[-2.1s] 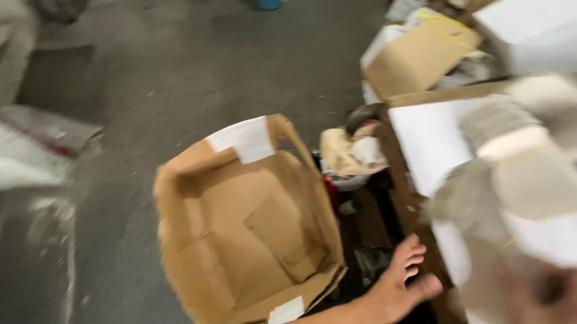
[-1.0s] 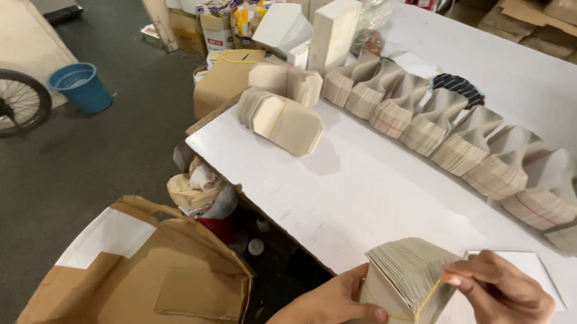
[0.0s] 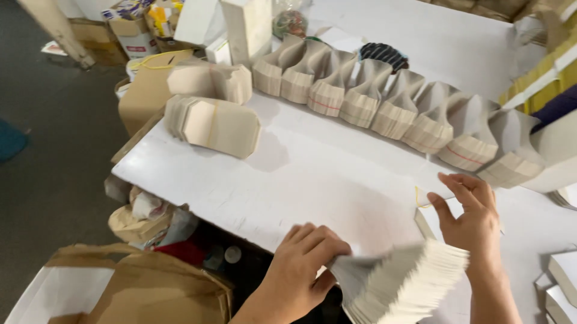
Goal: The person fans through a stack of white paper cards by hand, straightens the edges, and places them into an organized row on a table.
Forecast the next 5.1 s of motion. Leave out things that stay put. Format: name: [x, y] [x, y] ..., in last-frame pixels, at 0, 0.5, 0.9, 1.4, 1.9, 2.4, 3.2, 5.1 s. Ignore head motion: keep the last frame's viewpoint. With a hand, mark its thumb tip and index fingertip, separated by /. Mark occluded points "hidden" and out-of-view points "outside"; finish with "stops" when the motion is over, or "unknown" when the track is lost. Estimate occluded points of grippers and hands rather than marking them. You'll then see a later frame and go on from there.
bundle of white cards with beige flaps: [392, 288] [361, 250] [361, 237] [366, 215] [372, 209] stops
yellow rubber band: [417, 197] [430, 213] stops
single white card with beige flaps: hidden hidden hidden [371, 221] [380, 213] [450, 228] outside outside
left hand: [340, 280]/[343, 253] [325, 242]/[351, 236] [335, 240]/[351, 226] [333, 227]/[340, 212] [324, 234]/[331, 225] [324, 233]/[328, 223] [322, 237]/[327, 228] unknown
right hand: [431, 195]/[439, 179] [406, 282]/[404, 257] [357, 306]/[360, 270] [369, 271]/[373, 248] [382, 259]/[388, 264] [526, 318]/[539, 316] [375, 267]/[379, 245] [331, 250]/[341, 226]

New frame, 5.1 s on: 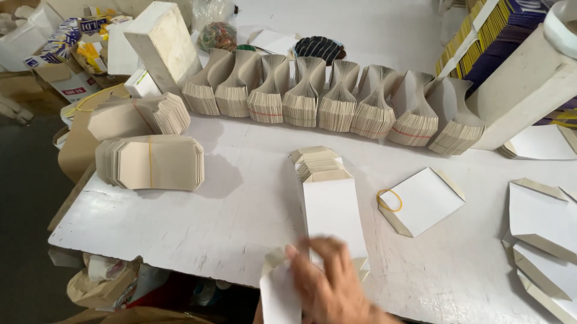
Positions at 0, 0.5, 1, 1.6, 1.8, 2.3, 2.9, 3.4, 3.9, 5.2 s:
small stack of white cards with beige flaps: [281, 293] [247, 293] [272, 278] [261, 290] [244, 294] [254, 300] [259, 300] [237, 298] [242, 300] [277, 300]
right hand: [291, 273]/[289, 252] [335, 282]/[332, 265] outside outside/[276, 310] outside/[300, 278] [290, 313]/[277, 289] [289, 315]/[286, 303] [326, 306]/[312, 297] [314, 314]/[315, 300] [281, 297]/[277, 255]

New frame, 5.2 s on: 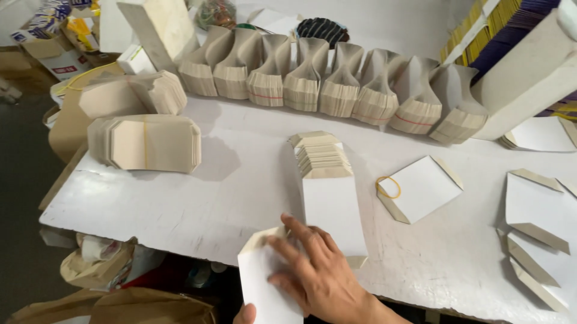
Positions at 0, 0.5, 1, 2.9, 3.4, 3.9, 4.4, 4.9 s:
small stack of white cards with beige flaps: [269, 283] [288, 302] [246, 279] [291, 298] [293, 298] [300, 307] [269, 284] [252, 286]
right hand: [273, 280]/[270, 240] [270, 285]/[286, 270] [264, 320]/[271, 318] [280, 282]/[293, 252] [276, 278]/[289, 262] [280, 272]/[272, 254] outside [339, 283]/[338, 260]

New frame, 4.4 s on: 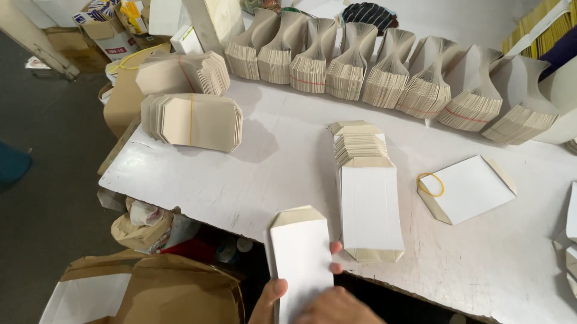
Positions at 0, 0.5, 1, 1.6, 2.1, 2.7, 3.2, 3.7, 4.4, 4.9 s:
small stack of white cards with beige flaps: [301, 268] [288, 267] [308, 259] [326, 287] [297, 279] [274, 278] [283, 261] [333, 290] [289, 262] [294, 260]
left hand: [287, 281]/[311, 230] [255, 264]/[289, 227] [278, 258]/[309, 221] [311, 300]/[334, 262] [284, 302]/[309, 250] [259, 314]/[290, 233] [268, 274]/[290, 228] [312, 258]/[334, 242] [293, 273]/[303, 229] [283, 267]/[294, 223]
right hand: [319, 316]/[319, 311] [372, 277]/[372, 254] [346, 274]/[351, 268] [304, 257]/[311, 225] [334, 248]/[323, 221] [330, 298]/[335, 302] [342, 285]/[357, 282] [331, 270]/[337, 240] [321, 314]/[321, 307] [366, 283]/[373, 276]

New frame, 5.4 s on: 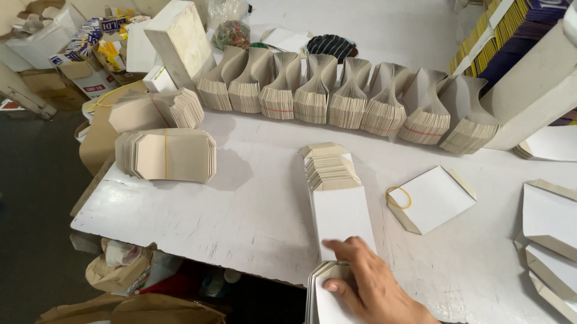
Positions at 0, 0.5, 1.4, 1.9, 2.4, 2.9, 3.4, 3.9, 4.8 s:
small stack of white cards with beige flaps: [334, 302] [299, 285] [296, 287] [327, 299] [264, 281] [286, 278] [331, 303] [310, 294] [274, 279]
right hand: [326, 284]/[331, 250] [316, 303]/[328, 289] [325, 316]/[323, 307] [326, 262]/[334, 256] outside/[316, 310] [315, 321]/[320, 317] [322, 279]/[325, 261] outside/[312, 314] [355, 290]/[361, 291]

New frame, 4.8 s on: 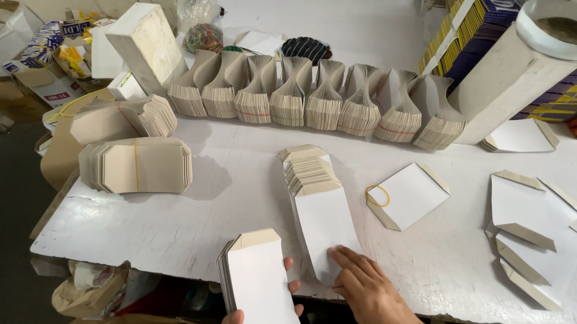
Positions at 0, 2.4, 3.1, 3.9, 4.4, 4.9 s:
small stack of white cards with beige flaps: [258, 283] [269, 285] [315, 302] [257, 294] [301, 290] [269, 293]
single white card with beige flaps: [327, 229] [493, 230] stops
left hand: [242, 307]/[262, 250] [241, 309]/[275, 245] [284, 290]/[284, 246] [242, 303]/[255, 253] unknown
right hand: [339, 288]/[345, 288] [333, 289]/[334, 268] [310, 294]/[319, 259] [338, 286]/[337, 266] [299, 306]/[304, 270] [297, 310]/[303, 313]

